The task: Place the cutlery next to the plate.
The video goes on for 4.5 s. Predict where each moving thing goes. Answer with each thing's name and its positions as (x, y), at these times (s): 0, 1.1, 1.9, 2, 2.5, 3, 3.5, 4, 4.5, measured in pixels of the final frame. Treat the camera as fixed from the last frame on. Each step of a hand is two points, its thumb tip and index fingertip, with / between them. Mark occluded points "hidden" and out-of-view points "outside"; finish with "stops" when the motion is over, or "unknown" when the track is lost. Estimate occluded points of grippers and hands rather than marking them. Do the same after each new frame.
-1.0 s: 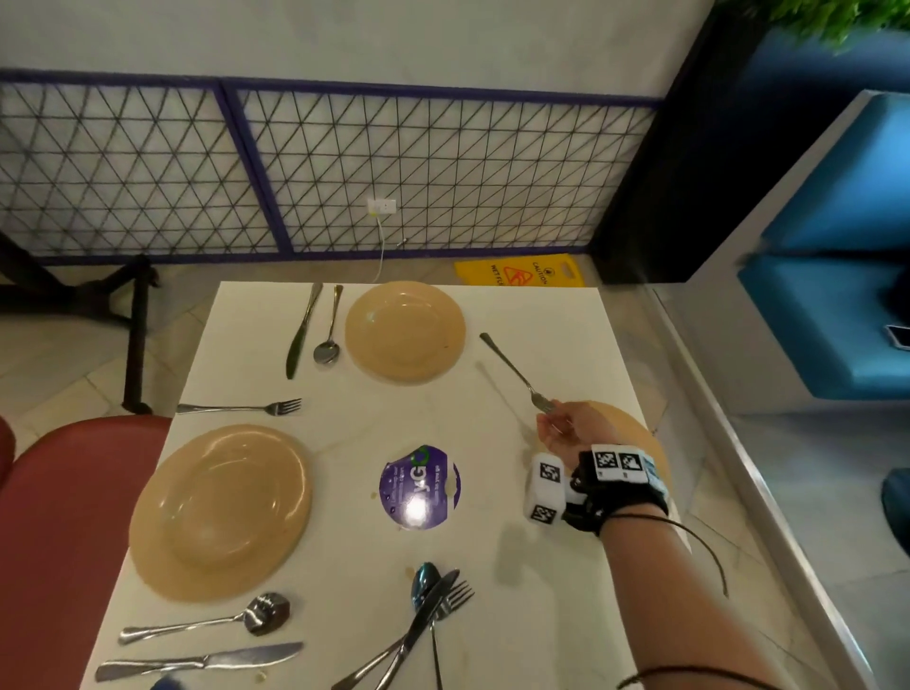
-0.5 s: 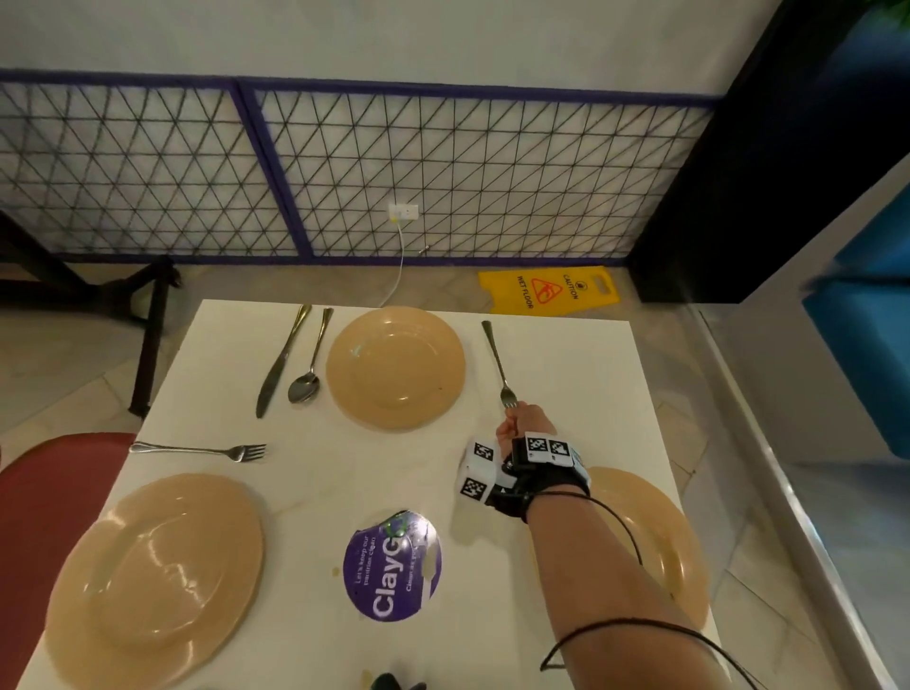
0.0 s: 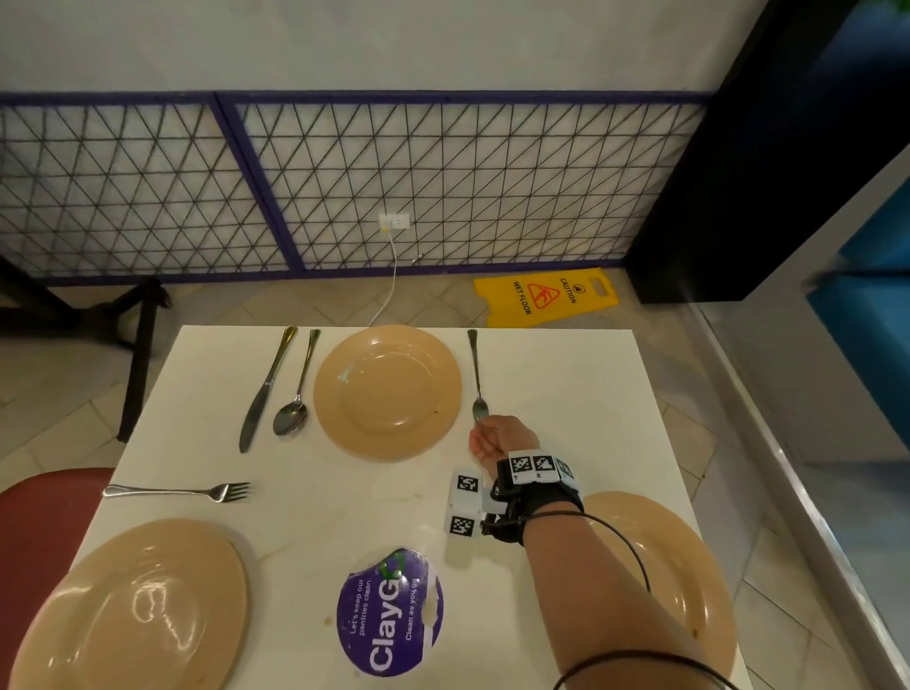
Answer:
metal table knife: outside outside outside outside outside outside outside (574, 510) (618, 419)
metal spoon: outside outside outside outside outside outside outside (634, 503) (641, 464)

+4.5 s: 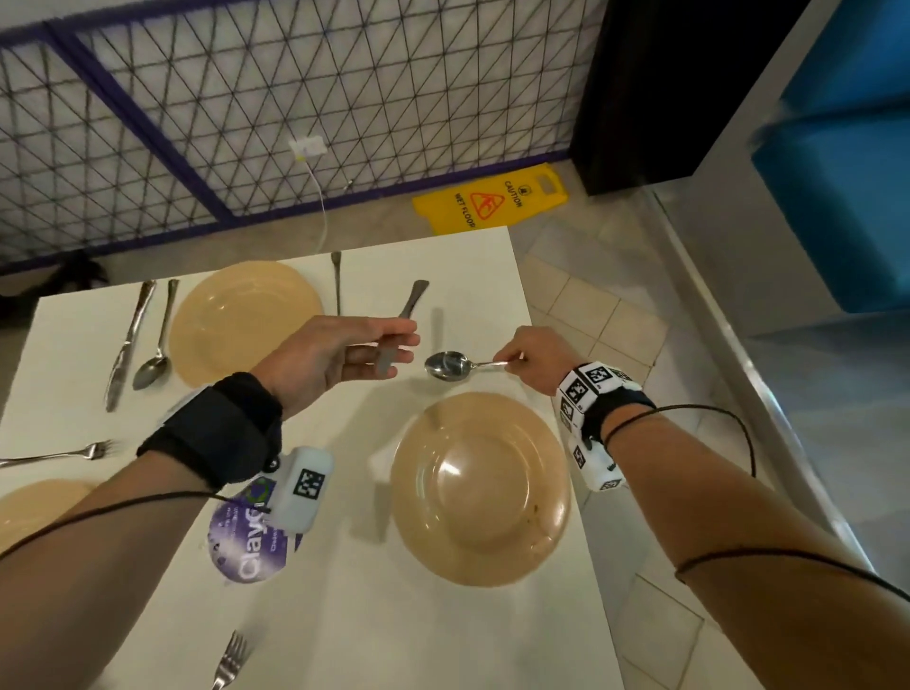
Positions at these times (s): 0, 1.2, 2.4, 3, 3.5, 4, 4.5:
metal fork: (226, 672) (226, 672) (226, 672) hidden hidden (391, 668) (486, 566)
metal table knife: (401, 324) (458, 350) stops
metal spoon: (486, 364) (458, 383) (466, 383) stops
left hand: (380, 329)/(412, 329) (444, 353)/(453, 339) (436, 342)/(444, 320) (285, 541)/(319, 524) (218, 679)/(245, 652) (299, 687)/(306, 680) (404, 675)/(415, 664)
right hand: (513, 364)/(497, 367) (473, 369)/(466, 376) (486, 361)/(478, 356) (480, 637)/(468, 628) outside unknown

